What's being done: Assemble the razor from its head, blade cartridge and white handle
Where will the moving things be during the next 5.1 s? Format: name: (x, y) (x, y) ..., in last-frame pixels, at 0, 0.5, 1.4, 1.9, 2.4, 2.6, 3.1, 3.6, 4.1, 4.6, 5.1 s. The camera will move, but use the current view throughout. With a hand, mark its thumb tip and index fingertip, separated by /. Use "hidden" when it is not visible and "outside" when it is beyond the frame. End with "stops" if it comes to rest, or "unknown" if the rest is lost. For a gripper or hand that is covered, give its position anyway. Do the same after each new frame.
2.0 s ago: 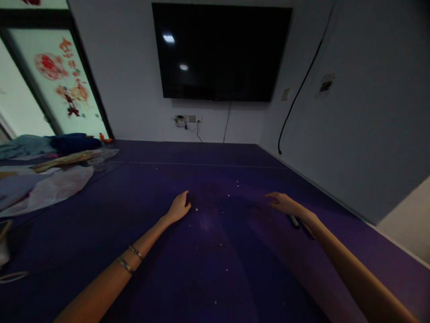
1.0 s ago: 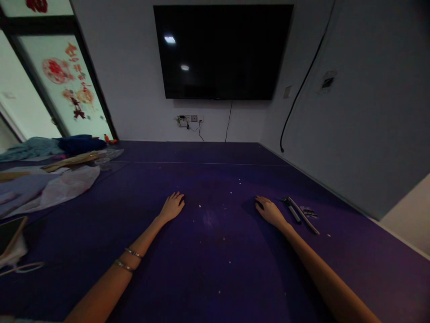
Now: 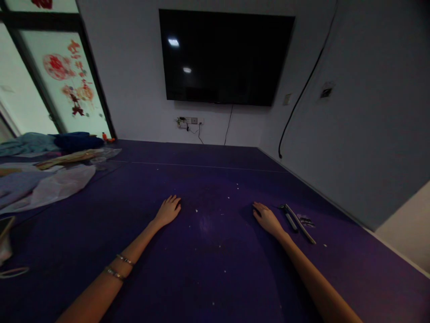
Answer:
grey and black razor: (290, 219) (290, 219) (288, 214) (273, 208) (231, 191) (228, 192) (223, 195) (211, 212) stops
left hand: (180, 205)/(181, 199) (180, 205)/(180, 199) (179, 206)/(180, 199) (194, 201)/(197, 198) (233, 196)/(233, 204) (230, 194)/(229, 202) (225, 197)/(222, 204) (212, 208)/(208, 213) stops
right hand: (254, 211)/(252, 205) (255, 211)/(251, 206) (291, 221)/(291, 223) (277, 213)/(275, 213) (237, 201)/(233, 202) (234, 203)/(230, 204) (227, 205)/(225, 204) (240, 196)/(237, 201) (241, 198)/(237, 202) (280, 201)/(278, 202) (296, 221)/(302, 227)

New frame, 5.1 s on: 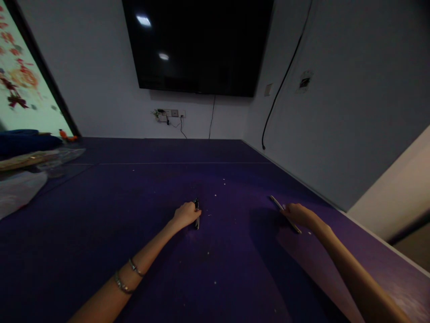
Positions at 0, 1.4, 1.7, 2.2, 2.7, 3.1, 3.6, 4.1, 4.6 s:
long white handle: (285, 214) hidden (208, 217) stops
blade cartridge pack: (291, 211) (291, 211) (291, 211) (289, 208) (291, 210) (262, 206) (219, 208) stops
left hand: (200, 211)/(196, 217) (185, 203)/(187, 206) (177, 192)/(179, 195) (171, 193)/(172, 198) (171, 195)/(173, 200) stops

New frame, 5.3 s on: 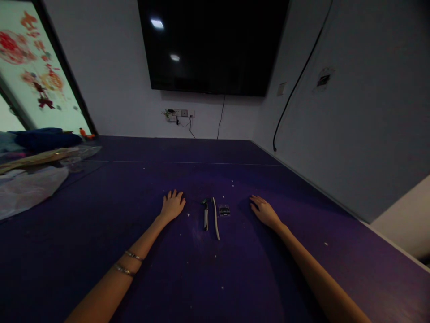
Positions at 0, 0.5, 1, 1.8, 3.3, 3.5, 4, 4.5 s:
grey and black razor: (206, 216) (206, 216) (206, 216) (194, 200) (188, 205) (189, 198) (199, 192) (205, 202)
left hand: (184, 199)/(182, 193) (183, 198)/(182, 195) (208, 209)/(202, 213) (197, 192)/(198, 197) (193, 191)/(192, 198) (192, 186)/(194, 191) (203, 183)/(203, 185) (212, 198)/(205, 196)

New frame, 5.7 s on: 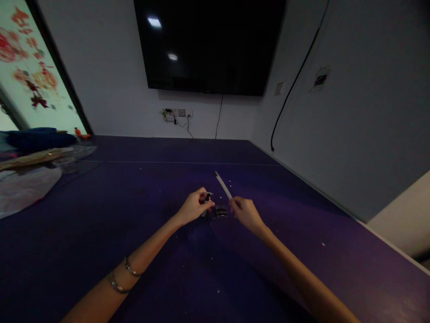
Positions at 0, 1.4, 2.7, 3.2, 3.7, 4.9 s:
grey and black razor: (206, 203) (210, 207) (213, 207) stops
long white handle: (227, 191) (233, 200) (234, 198) (237, 202) stops
left hand: (214, 204)/(208, 201) (220, 209)/(222, 208) (222, 210)/(223, 209) (223, 211)/(225, 211) (224, 211)/(225, 211) (227, 213)/(228, 213)
right hand: (231, 201)/(229, 208) (243, 199)/(238, 196) (245, 201)/(240, 199) (248, 206)/(242, 204) stops

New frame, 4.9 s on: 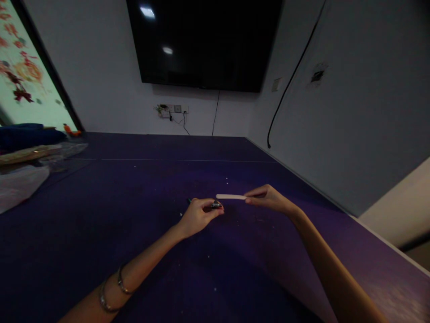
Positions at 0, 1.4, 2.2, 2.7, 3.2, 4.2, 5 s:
grey and black razor: (212, 206) (208, 192) (207, 192) (208, 193) (210, 193) (210, 193) (209, 207)
long white handle: (236, 197) (226, 221) (225, 225) (226, 220) (224, 221) (215, 231) (232, 193)
left hand: (223, 211)/(224, 211) (206, 193)/(209, 198) (207, 193)/(211, 199) (207, 193)/(211, 199) (208, 194)/(212, 200) (209, 195)/(212, 199) (211, 199)/(214, 208)
right hand: (246, 202)/(241, 200) (227, 214)/(224, 223) (226, 213)/(221, 221) (225, 213)/(220, 220) (224, 214)/(219, 219) (219, 222)/(212, 229) (237, 188)/(245, 204)

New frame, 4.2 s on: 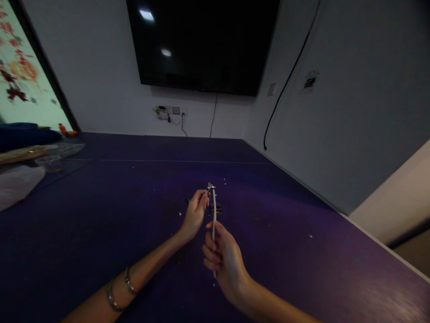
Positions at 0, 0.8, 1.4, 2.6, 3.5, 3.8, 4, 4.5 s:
grey and black razor: (208, 192) (207, 206) (211, 211) (214, 217) (207, 208) stops
long white handle: (214, 228) (230, 192) (230, 197) (234, 200) (226, 206) (235, 200) (228, 206) (233, 203)
left hand: (208, 194)/(210, 199) (210, 198)/(213, 207) (213, 202)/(215, 213) (219, 210)/(215, 221) (220, 210)/(217, 219) (220, 209)/(214, 221) stops
right hand: (217, 220)/(211, 227) (234, 188)/(242, 203) (233, 190)/(242, 205) (238, 192)/(242, 206) (230, 195)/(244, 208) (238, 191)/(251, 203) (233, 195)/(246, 206) (234, 195)/(247, 205)

